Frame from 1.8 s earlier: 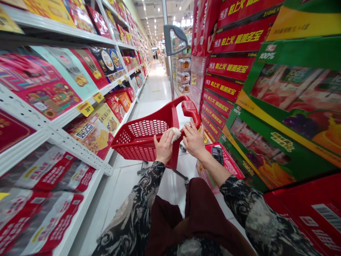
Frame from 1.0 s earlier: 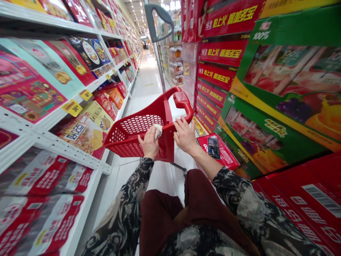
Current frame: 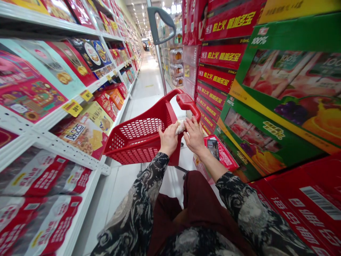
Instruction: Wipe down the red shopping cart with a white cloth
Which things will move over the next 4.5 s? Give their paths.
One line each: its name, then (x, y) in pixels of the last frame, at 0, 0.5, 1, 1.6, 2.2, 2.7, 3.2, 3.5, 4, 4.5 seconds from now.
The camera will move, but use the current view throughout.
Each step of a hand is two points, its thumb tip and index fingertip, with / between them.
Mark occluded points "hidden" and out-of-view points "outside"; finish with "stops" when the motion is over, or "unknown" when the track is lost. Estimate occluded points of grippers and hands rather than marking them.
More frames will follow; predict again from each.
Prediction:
red shopping cart: (152, 133) (150, 135) (146, 135) (145, 136) (146, 137) (150, 136) (153, 134) (153, 135) (155, 135) (156, 134)
white cloth: (181, 127) (162, 132) (154, 136) (146, 140) (147, 143) (142, 149) (136, 153) (121, 159) (118, 160) (129, 156)
left hand: (174, 133)/(179, 124) (159, 139)/(160, 129) (150, 143)/(153, 134) (143, 147)/(144, 137) (143, 150)/(145, 140) (137, 156)/(139, 147) (133, 159)/(134, 150) (120, 164)/(118, 155) (117, 165)/(114, 157) (128, 161)/(127, 152)
right hand: (185, 132)/(183, 122) (179, 127)/(177, 118) (176, 132)/(171, 123) (177, 132)/(172, 123) (167, 141)/(162, 133) (169, 144)/(164, 134) (164, 144)/(159, 136) (164, 145)/(160, 135) unknown

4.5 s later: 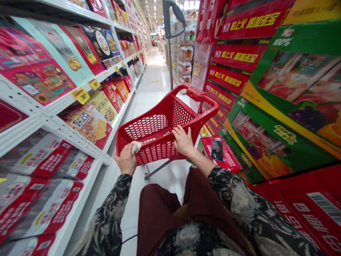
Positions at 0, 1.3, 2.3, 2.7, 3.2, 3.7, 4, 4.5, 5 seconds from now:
white cloth: (136, 147) (170, 132) (169, 132) (171, 130) (170, 129) (162, 133) (161, 134) (168, 131) (182, 134)
left hand: (134, 152)/(134, 143) (167, 140)/(169, 130) (166, 135)/(168, 126) (170, 136)/(169, 124) (165, 135)/(170, 126) (158, 140)/(162, 132) (157, 142)/(160, 133) (165, 135)/(167, 127) (181, 141)/(178, 126)
right hand: (175, 139)/(171, 131) (178, 135)/(173, 126) (176, 135)/(171, 125) (172, 139)/(168, 129) (180, 134)/(176, 123) (180, 135)/(175, 125) (180, 136)/(175, 126) (173, 135)/(170, 125) (181, 135)/(183, 127)

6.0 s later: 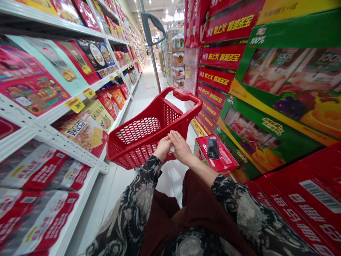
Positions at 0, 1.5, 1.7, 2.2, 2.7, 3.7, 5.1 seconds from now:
white cloth: (172, 148) (182, 145) (179, 144) (178, 146) (178, 152) (187, 146) hidden
left hand: (177, 138)/(176, 137) (186, 157)/(182, 151) (183, 154)/(183, 153) unknown
right hand: (174, 148)/(168, 135) (180, 145)/(179, 142) (179, 143)/(178, 142) (176, 147)/(176, 140) (181, 155)/(175, 144) (188, 144)/(181, 137) (185, 131)/(179, 128)

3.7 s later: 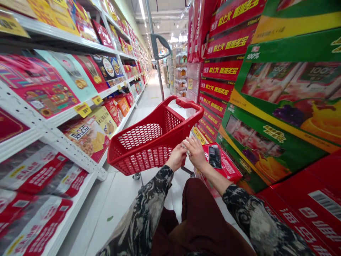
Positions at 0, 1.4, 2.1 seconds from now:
left hand: (190, 150)/(187, 145) (167, 147)/(166, 133) (167, 149)/(165, 134)
right hand: (189, 150)/(182, 143) (186, 137)/(180, 134) (184, 145)/(178, 141)

